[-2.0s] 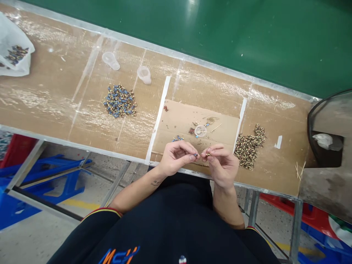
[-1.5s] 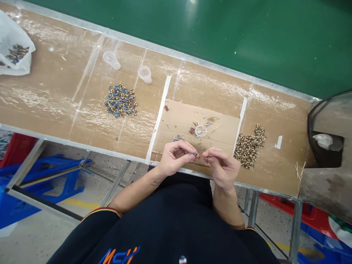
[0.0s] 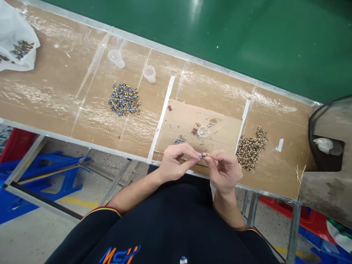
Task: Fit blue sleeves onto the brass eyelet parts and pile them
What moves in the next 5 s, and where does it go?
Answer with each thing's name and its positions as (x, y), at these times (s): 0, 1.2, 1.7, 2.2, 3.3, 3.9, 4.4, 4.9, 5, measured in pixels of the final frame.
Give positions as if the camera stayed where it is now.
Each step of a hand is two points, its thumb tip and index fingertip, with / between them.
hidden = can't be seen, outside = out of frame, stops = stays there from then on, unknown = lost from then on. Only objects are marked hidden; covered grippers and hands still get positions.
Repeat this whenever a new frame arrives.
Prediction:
small blue sleeve: (200, 156) (200, 158) (203, 163) (202, 165) (202, 164) (199, 157) (201, 158) (199, 161) (198, 160)
small brass eyelet part: (204, 155) (204, 159) (206, 165) (205, 167) (204, 166) (202, 158) (203, 158) (201, 161) (200, 160)
left hand: (202, 159)/(200, 162) (199, 160)/(202, 166) (202, 163)/(203, 164) (200, 164)/(202, 169) (200, 164)/(201, 168) (200, 158)/(197, 159) (200, 160)/(202, 160) stops
right hand: (204, 158)/(209, 159) (208, 162)/(207, 155) (207, 162)/(204, 162) (206, 162)/(202, 165) (206, 162)/(202, 163) (204, 157)/(201, 157) (204, 157)/(198, 157) (202, 159)/(197, 160) (201, 159)/(195, 160)

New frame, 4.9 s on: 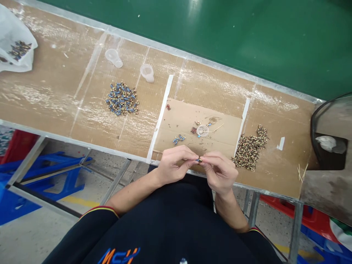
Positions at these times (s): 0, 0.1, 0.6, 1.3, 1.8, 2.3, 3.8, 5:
small blue sleeve: (198, 161) (197, 159) (131, 110) hidden hidden hidden hidden hidden
small blue sleeve: hidden hidden hidden hidden (178, 128) (185, 118) (195, 134) (195, 134)
wooden toothpick: hidden hidden (211, 144) (208, 132) (208, 133) (201, 129) (207, 134) (209, 134)
left hand: (199, 161)/(200, 162) (199, 160)/(199, 161) (130, 107)/(126, 112) (176, 138)/(177, 140) (175, 127)/(179, 128) (185, 118)/(189, 119) (193, 135)/(194, 132) (193, 136)/(194, 133)
right hand: (201, 159)/(196, 160) (200, 158)/(194, 159) (213, 153)/(212, 149) (212, 133)/(209, 134) (210, 132)/(209, 132) (203, 128)/(201, 132) (215, 133)/(211, 135) (218, 132)/(216, 135)

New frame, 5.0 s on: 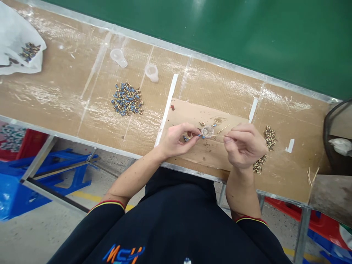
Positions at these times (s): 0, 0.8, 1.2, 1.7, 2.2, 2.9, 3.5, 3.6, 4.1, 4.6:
small blue sleeve: (200, 136) (194, 133) (192, 150) (190, 154) (203, 161) (202, 162) (202, 162) (202, 162) (200, 165) (199, 165)
small brass eyelet part: hidden hidden hidden hidden (221, 162) (206, 162) (206, 164) (205, 164) (204, 166) (202, 166)
left hand: (198, 137)/(199, 134) (195, 135)/(194, 135) (194, 152)/(191, 153) (193, 157)/(187, 156) (205, 164)/(201, 164) (204, 163)/(202, 163) (204, 165)/(203, 165) (204, 165)/(203, 166) (201, 165)/(198, 168) (199, 164)/(195, 169)
right hand: (225, 134)/(222, 137) (291, 141)/(286, 138) (255, 139)/(249, 136) (254, 134)/(249, 135) (225, 161)/(222, 161) (208, 162)/(210, 162) (208, 165)/(215, 155) (209, 166)/(215, 155) (207, 166)/(209, 154) (206, 167)/(203, 159)

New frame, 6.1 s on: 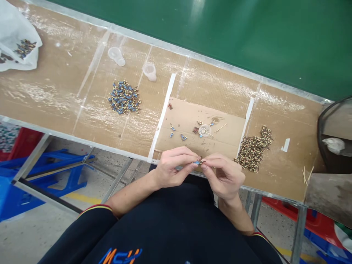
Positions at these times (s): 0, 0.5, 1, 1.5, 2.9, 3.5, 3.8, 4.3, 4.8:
wooden toothpick: hidden hidden (212, 195) hidden (213, 140) (209, 140) (207, 141) (206, 131) (207, 128)
left hand: (199, 164)/(202, 165) (198, 163)/(200, 164) (196, 163)/(193, 168) (197, 161)/(200, 161) (121, 99)/(124, 105) (144, 123)/(140, 135) (169, 135)/(172, 133) (168, 134)/(173, 139) (166, 138)/(177, 134)
right hand: (200, 164)/(198, 165) (197, 162)/(194, 162) (202, 160)/(194, 160) (200, 159)/(195, 159) (215, 152)/(213, 143) (221, 143)/(221, 152) (212, 139)/(215, 131) (209, 131)/(206, 132) (208, 128)/(207, 134)

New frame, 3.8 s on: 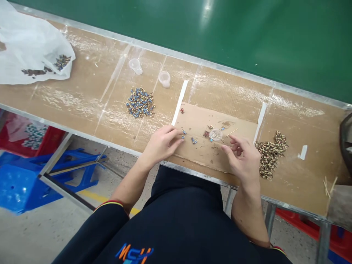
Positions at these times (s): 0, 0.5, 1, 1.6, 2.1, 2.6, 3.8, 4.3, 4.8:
small blue sleeve: hidden hidden (186, 135) (186, 147) (196, 150) (201, 155) (204, 159) (204, 160) (197, 152)
wooden toothpick: (218, 144) (217, 134) (218, 132) (218, 133) (217, 143) (216, 160) (212, 159) (224, 156) (218, 133)
left hand: (180, 137)/(183, 136) (179, 137)/(184, 142) (179, 141)/(189, 137) (187, 146)/(183, 144) (195, 150)/(194, 149) (202, 155)/(202, 156) (204, 157)/(203, 161) (205, 159)/(203, 162) (199, 154)/(194, 152)
right hand: (223, 143)/(226, 136) (220, 135)/(217, 136) (220, 132)/(218, 137) (220, 132)/(217, 137) (246, 143)/(242, 149) (230, 163)/(227, 163) (221, 159)/(217, 166) (241, 155)/(234, 159) (218, 138)/(215, 135)

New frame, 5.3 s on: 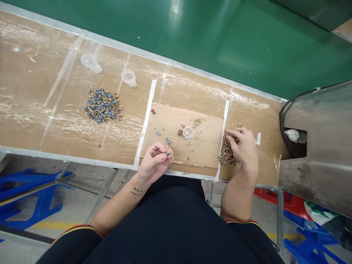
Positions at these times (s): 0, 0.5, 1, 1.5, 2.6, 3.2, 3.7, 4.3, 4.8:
small blue sleeve: (168, 154) (173, 154) (177, 156) (179, 158) (180, 161) stops
small brass eyelet part: hidden hidden (195, 156) (184, 154) (183, 160) (193, 158) (194, 154) (187, 158) (186, 159)
left hand: (168, 155)/(163, 153) (172, 153)/(169, 154) (178, 157)/(176, 157) (180, 159)/(177, 159) (181, 162)/(177, 166) (183, 163)/(177, 165) (183, 163)/(179, 165) (184, 162)/(185, 164) (184, 164)/(181, 161)
right hand: (228, 135)/(225, 133) (231, 133)/(230, 132) (195, 157)/(193, 146) (188, 158)/(183, 161) (183, 162)/(187, 167) (193, 157)/(197, 157) (195, 154)/(198, 153) (190, 157)/(194, 158) (187, 160)/(192, 158)

